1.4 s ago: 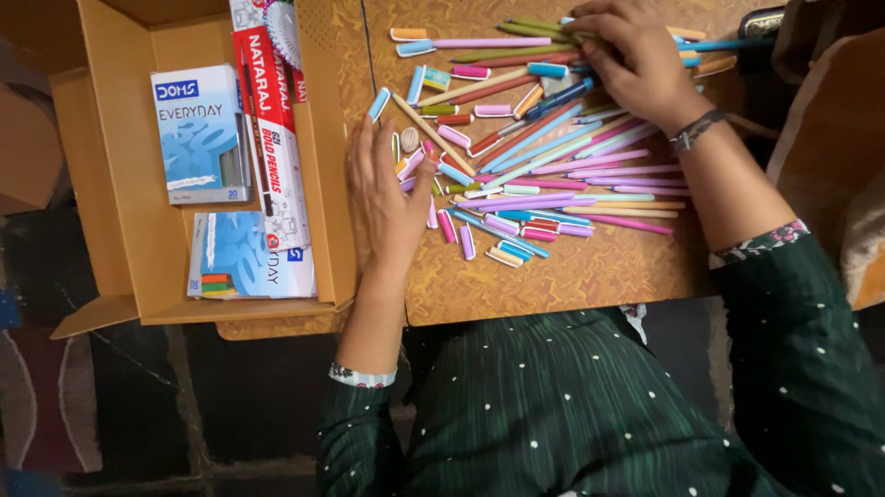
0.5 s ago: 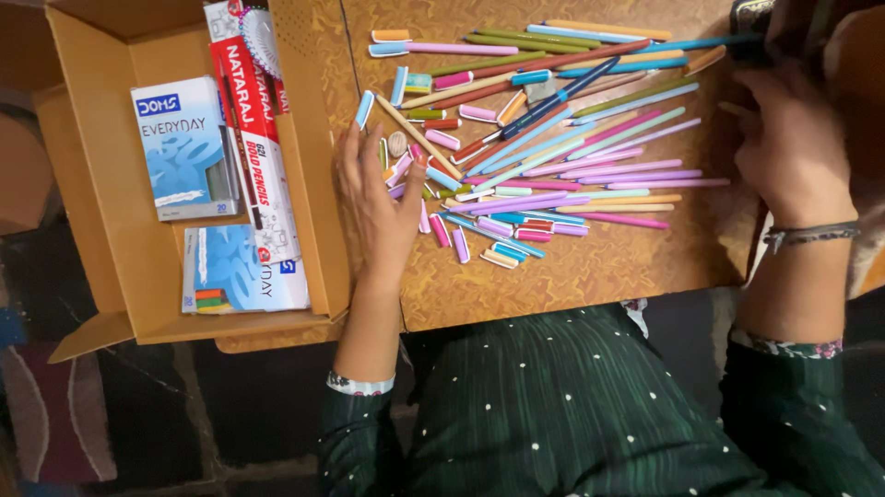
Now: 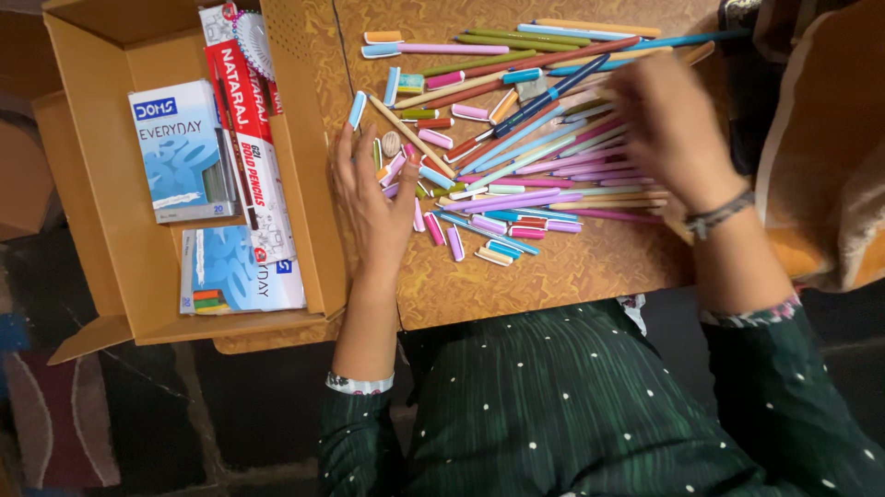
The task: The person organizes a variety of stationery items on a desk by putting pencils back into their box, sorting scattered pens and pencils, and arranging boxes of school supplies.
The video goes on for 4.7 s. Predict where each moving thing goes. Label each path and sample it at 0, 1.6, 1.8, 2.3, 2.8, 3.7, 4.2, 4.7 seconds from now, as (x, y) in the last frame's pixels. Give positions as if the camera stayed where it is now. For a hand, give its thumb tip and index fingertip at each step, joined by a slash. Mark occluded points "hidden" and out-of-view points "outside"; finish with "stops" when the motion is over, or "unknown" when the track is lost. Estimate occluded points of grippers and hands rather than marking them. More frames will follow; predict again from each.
light orange pen: (597, 28) hidden hidden hidden (560, 14) (563, 58) (556, 138) (551, 158)
orange pen cap: (383, 37) (383, 37) (383, 37) (383, 37) (383, 37) (383, 37) (380, 41) (419, 34)
teal blue pen: (684, 40) (683, 23) (620, 34) (501, 114) stops
light blue pen: (575, 32) (575, 32) (575, 32) (565, 17) (543, 38) stops
right hand: (623, 103)/(622, 87) (709, 63)/(709, 38) (666, 66)/(664, 37) (575, 30)/(570, 13) (587, 9)/(581, 1) (574, 67)/(577, 53) (564, 146)/(569, 132) (560, 167)/(561, 150)

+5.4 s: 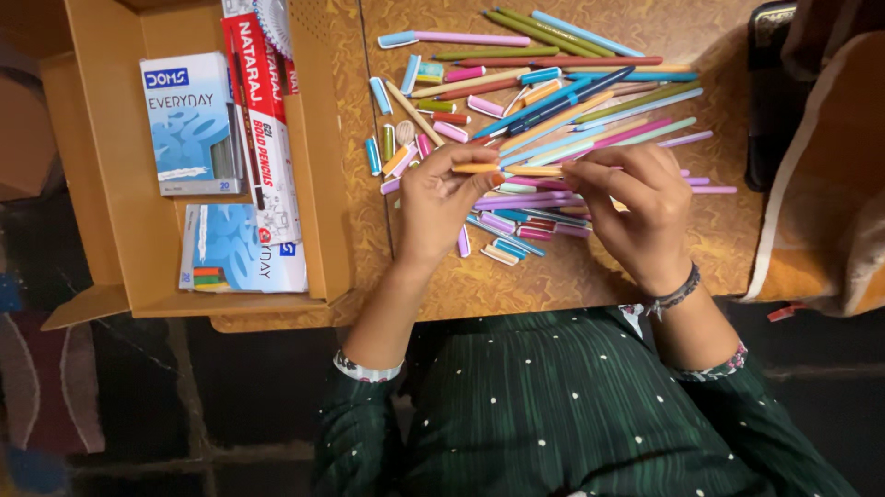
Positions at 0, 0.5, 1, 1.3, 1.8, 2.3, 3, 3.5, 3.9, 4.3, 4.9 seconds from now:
light orange pen: (553, 171) (537, 186) (536, 200) (536, 187) (536, 193) (478, 198) (361, 188) (364, 187) (365, 205) stops
orange pen cap: (474, 167) (480, 188) (480, 183) (481, 179) (498, 185) (429, 175) (357, 146) (360, 144) (366, 156) stops
pile of colourful pens and caps: (538, 138) (538, 138) (538, 138) (538, 138) (538, 138) (538, 138) (553, 123) (560, 116) (560, 114) (558, 118) (545, 123)
left hand: (496, 175)/(493, 153) (510, 190)/(501, 174) (514, 202)/(506, 190) (496, 193)/(494, 167) (490, 186)/(491, 173) (446, 180)/(446, 159) (377, 189)/(349, 131) (385, 190)/(379, 144) (425, 189)/(417, 150) (534, 265)/(478, 146) (536, 244)/(505, 130)
right hand: (577, 179)/(571, 164) (560, 194)/(552, 176) (549, 199)/(544, 187) (548, 198)/(545, 180) (555, 198)/(550, 182) (497, 202)/(487, 184) (401, 199)/(375, 156) (428, 153)/(413, 128) (446, 141)/(437, 121) (446, 133)/(435, 107) (621, 233)/(621, 84)

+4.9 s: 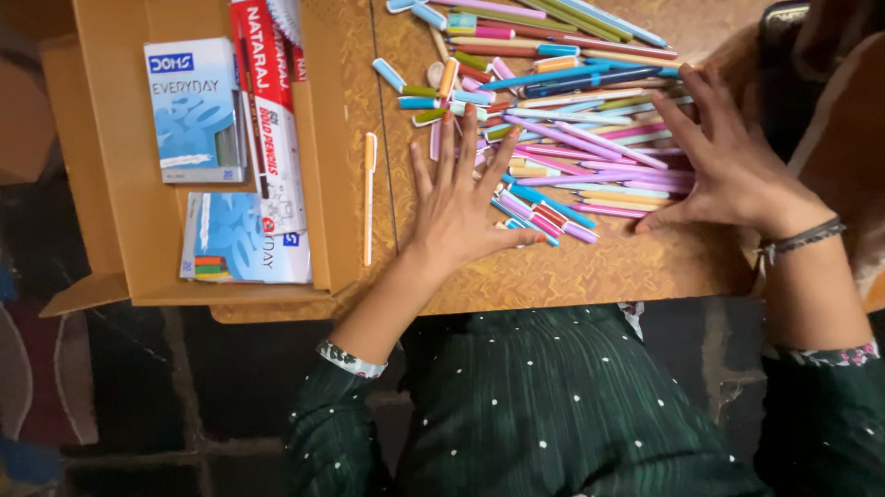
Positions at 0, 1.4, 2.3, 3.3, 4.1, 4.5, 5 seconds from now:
beige pen: hidden hidden hidden (597, 176) (580, 182) (576, 185) (566, 189)
beige pen cap: hidden (516, 195) (516, 195) (516, 214) (504, 168) stops
pile of colourful pens and caps: (553, 121) (563, 99) (556, 102) (554, 110) stops
left hand: (540, 245)/(512, 128) (517, 117)/(464, 41) (477, 80)/(440, 33) (518, 229)/(521, 208) (497, 167)/(501, 149) (478, 157)/(482, 145) (482, 164)/(486, 150)
right hand: (627, 236)/(633, 84) (632, 245)/(650, 130) (622, 158)/(632, 75) (618, 179)/(628, 170) (601, 178)/(591, 169) (575, 196)/(581, 175) (573, 198)/(577, 183)

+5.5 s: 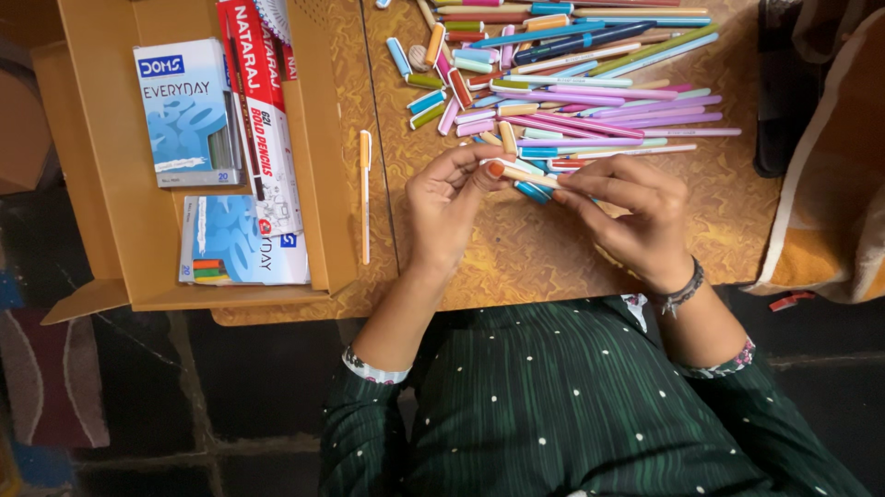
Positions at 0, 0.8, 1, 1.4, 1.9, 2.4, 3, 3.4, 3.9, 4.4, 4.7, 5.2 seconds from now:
beige pen: (553, 184) (534, 191) (531, 188) (520, 186) (490, 167) (414, 199) (364, 179) (367, 167) (372, 190) stops
beige pen cap: (503, 168) (497, 157) (483, 147) (478, 145) (477, 116) (398, 155) (359, 135) (364, 132) (363, 142) stops
left hand: (496, 166)/(499, 149) (508, 173)/(504, 140) (497, 163)/(496, 143) (487, 156)/(502, 155) (492, 181)/(501, 159) (394, 230)/(395, 198) (386, 217)/(373, 171) (394, 208)/(378, 167) (422, 200)/(417, 164) (502, 193)/(499, 161) (510, 190)/(520, 170) (505, 193)/(525, 174)
right hand: (565, 194)/(566, 177) (532, 192)/(528, 175) (521, 194)/(525, 166) (534, 201)/(532, 185) (498, 209)/(493, 180) (434, 226)/(435, 212) (400, 200)/(392, 180) (403, 202)/(386, 173) (479, 210)/(463, 187) (598, 159)/(600, 149) (593, 165)/(598, 152) (601, 164)/(609, 158)

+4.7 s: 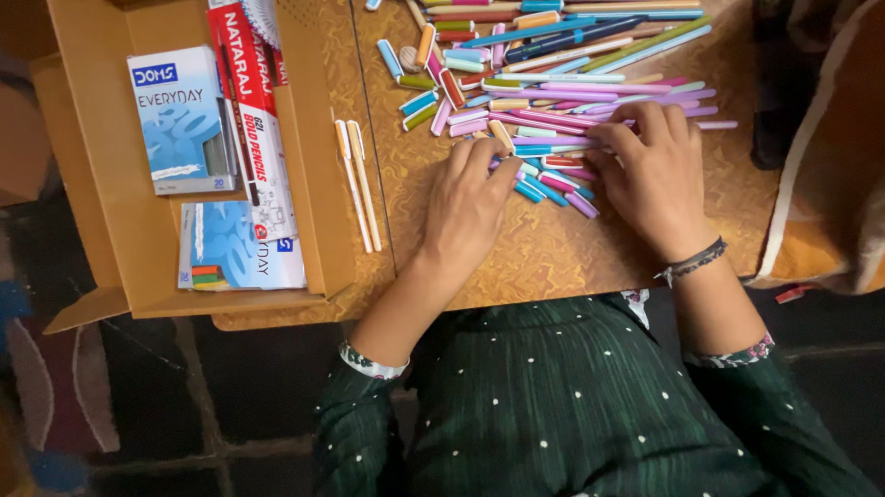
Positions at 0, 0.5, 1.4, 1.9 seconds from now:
lilac pen: (574, 141) (587, 144) (581, 152) (557, 156)
lilac pen cap: (509, 170) (507, 163) (478, 135) (487, 141)
left hand: (508, 182)/(518, 161) (504, 184)/(523, 164) (472, 134)/(468, 121) (480, 141)/(477, 129)
right hand: (592, 153)/(597, 140) (600, 152)/(609, 146) (618, 161)/(616, 150) (597, 166)/(596, 149)

